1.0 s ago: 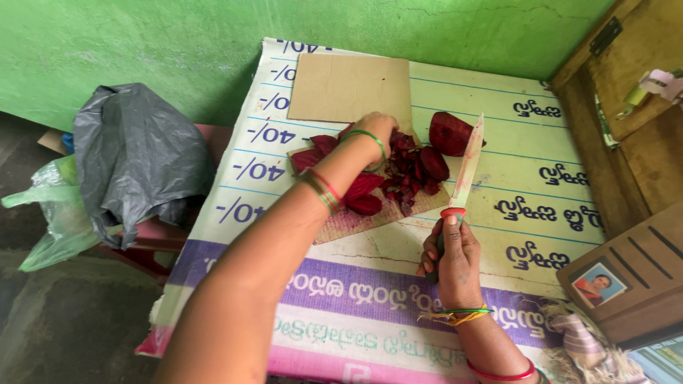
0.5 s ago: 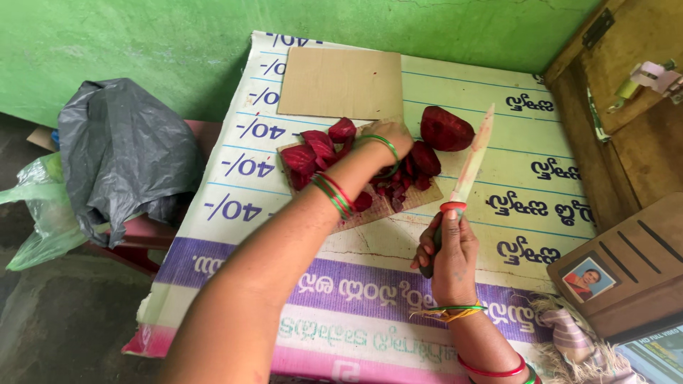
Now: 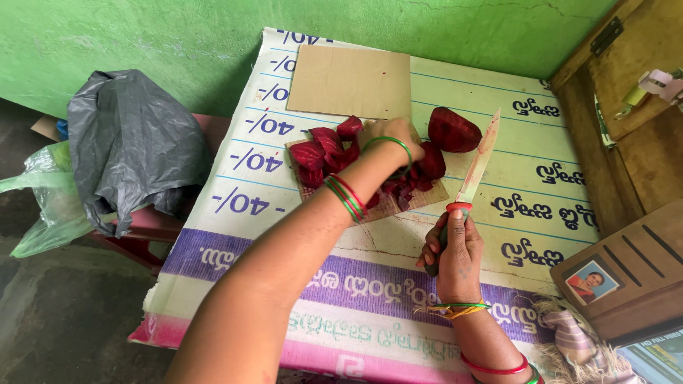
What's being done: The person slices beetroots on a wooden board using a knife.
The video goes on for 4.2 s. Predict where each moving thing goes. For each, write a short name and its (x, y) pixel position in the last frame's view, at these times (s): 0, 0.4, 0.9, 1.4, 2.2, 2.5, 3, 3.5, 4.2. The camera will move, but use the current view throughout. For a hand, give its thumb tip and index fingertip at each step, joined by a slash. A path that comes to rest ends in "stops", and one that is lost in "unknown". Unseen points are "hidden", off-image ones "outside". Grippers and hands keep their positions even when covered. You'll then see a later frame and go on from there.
knife with green and red handle: (464, 194) (464, 193) (465, 190) (484, 193) (405, 118) (416, 163) (478, 234) (435, 214) (392, 208)
round dark beetroot end piece: (431, 161) (437, 164) (413, 155) (389, 154) stops
small red beetroot slice: (349, 128) (349, 128) (349, 128) (349, 128) (349, 128) (356, 120) (371, 106) (348, 149) (348, 149)
left hand: (417, 159)/(402, 143) (436, 183)/(431, 135) (415, 175)/(402, 122) (473, 151)/(473, 95) (261, 202)/(251, 189) (353, 122)/(338, 107) (379, 127)/(364, 107) (307, 197)/(300, 173) (180, 271)/(156, 230)
right hand: (459, 211)/(440, 224) (459, 210)/(439, 224) (462, 209)/(441, 222) (477, 208)/(451, 217) (411, 132)/(418, 126) (427, 188)/(432, 182) (491, 260)/(486, 249) (445, 244)/(449, 223) (450, 338)/(471, 336)

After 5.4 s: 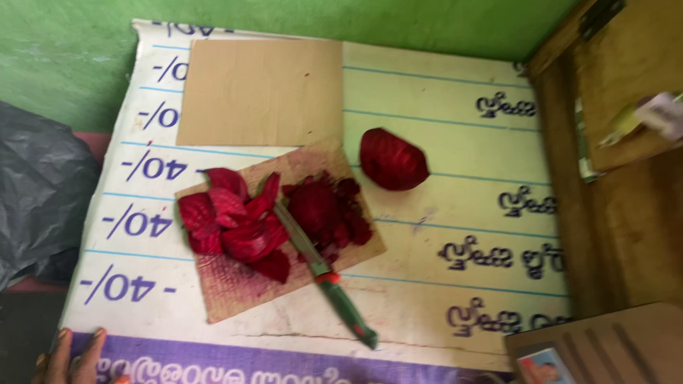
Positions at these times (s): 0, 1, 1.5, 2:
left hand: (125, 366)/(97, 331) (130, 365)/(105, 325) (134, 360)/(109, 323) (138, 356)/(114, 319)
right hand: (405, 367)/(421, 370) outside outside outside

